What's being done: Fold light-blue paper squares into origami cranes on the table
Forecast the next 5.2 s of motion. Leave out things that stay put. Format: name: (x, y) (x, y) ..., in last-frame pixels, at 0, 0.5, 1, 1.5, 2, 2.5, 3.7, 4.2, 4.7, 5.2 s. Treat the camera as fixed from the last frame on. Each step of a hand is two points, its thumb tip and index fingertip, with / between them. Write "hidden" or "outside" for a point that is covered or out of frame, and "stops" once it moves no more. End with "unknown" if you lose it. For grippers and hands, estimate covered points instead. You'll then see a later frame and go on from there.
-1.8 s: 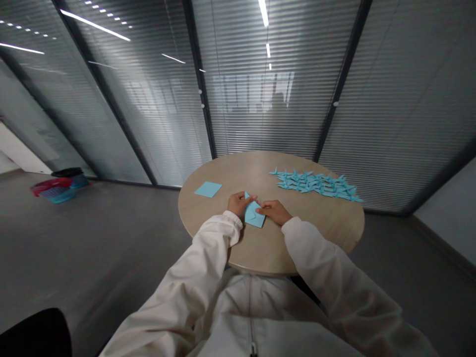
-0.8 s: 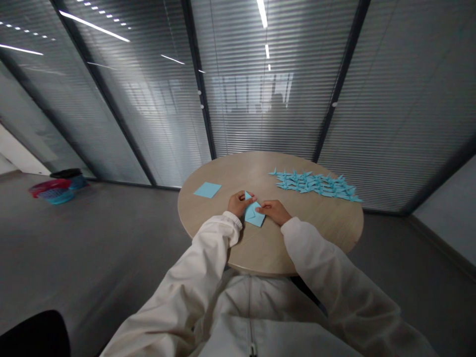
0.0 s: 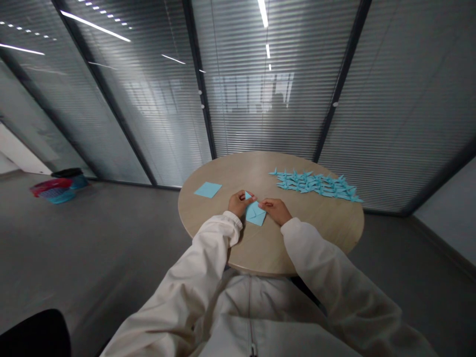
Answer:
partly folded light-blue origami paper: (255, 212) (255, 211) (255, 209) (256, 207) (264, 203) (262, 204) (255, 204) (253, 197) (253, 194) (255, 193)
right hand: (259, 205)/(258, 208) (260, 205)/(259, 208) (262, 205)/(262, 208) (265, 202)/(264, 205) (272, 195)/(269, 197) (269, 193)/(267, 194) (265, 203)/(255, 202) (267, 206)/(255, 204) (257, 212)/(256, 208) (261, 203)/(261, 205)

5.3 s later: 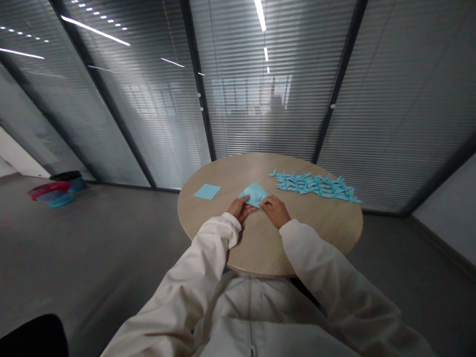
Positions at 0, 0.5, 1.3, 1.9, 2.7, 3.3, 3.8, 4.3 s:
left hand: (251, 197)/(251, 196) (262, 206)/(252, 209) (259, 204)/(258, 201) (256, 200)/(255, 197) (251, 195)/(250, 196) (247, 192)/(247, 195) (247, 192)/(246, 195) (251, 194)/(250, 197)

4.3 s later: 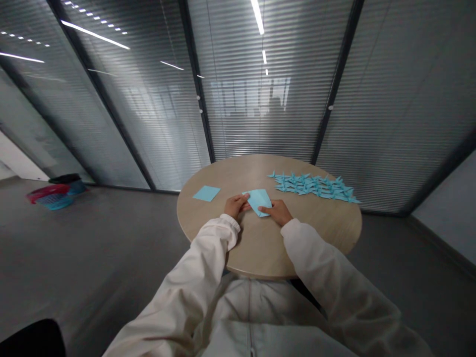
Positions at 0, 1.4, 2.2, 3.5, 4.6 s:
left hand: (250, 195)/(249, 199) (260, 205)/(255, 210) (264, 208)/(259, 215) (252, 196)/(251, 203) (250, 196)/(248, 203)
right hand: (259, 209)/(262, 212) (260, 208)/(261, 210) (261, 205)/(262, 209) (259, 206)/(261, 208) (264, 202)/(257, 197)

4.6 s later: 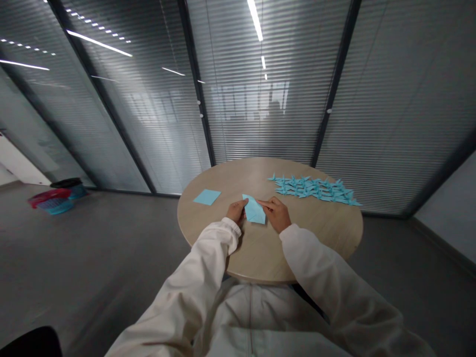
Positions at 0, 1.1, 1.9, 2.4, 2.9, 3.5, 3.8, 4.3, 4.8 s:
partly folded light-blue origami paper: (254, 210) (252, 211) (253, 215) (253, 215) (255, 220) stops
left hand: (250, 199)/(248, 206) (253, 201)/(253, 201) (255, 204)/(253, 206) (254, 202)/(250, 206) (258, 207)/(253, 208) (254, 202)/(255, 204) (255, 203)/(254, 206) (253, 201)/(251, 206) (249, 199)/(252, 200)
right hand: (264, 206)/(257, 201) (261, 212)/(251, 207) (256, 212)/(258, 215) (255, 214)/(260, 216) (254, 217)/(257, 220) (253, 220)/(256, 222) stops

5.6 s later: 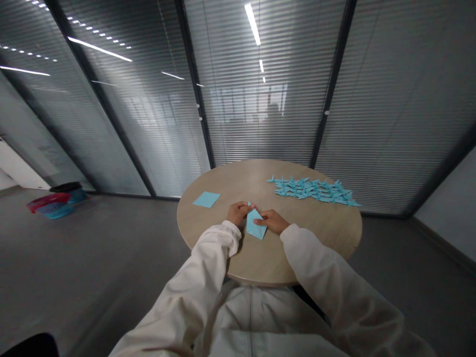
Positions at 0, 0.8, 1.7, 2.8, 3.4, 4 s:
left hand: (255, 207)/(253, 208) (253, 204)/(251, 208) (259, 208)/(255, 213) (263, 219)/(261, 216) (264, 223)/(261, 221) (266, 226)/(261, 223)
right hand: (253, 224)/(257, 225) (253, 224)/(256, 225) (258, 212)/(259, 217) unknown

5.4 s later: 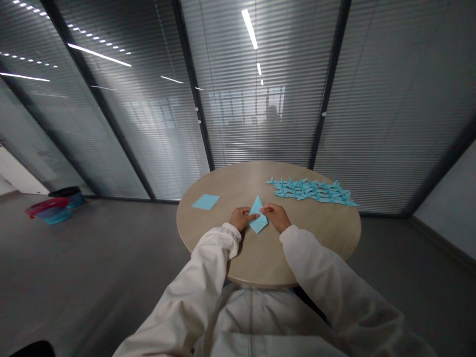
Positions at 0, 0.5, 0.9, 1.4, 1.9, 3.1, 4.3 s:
left hand: (262, 218)/(257, 218) (261, 217)/(257, 216) (259, 215)/(254, 215) (259, 213)/(253, 213) (256, 211)/(252, 209) (257, 214)/(246, 196) (254, 208)/(254, 206)

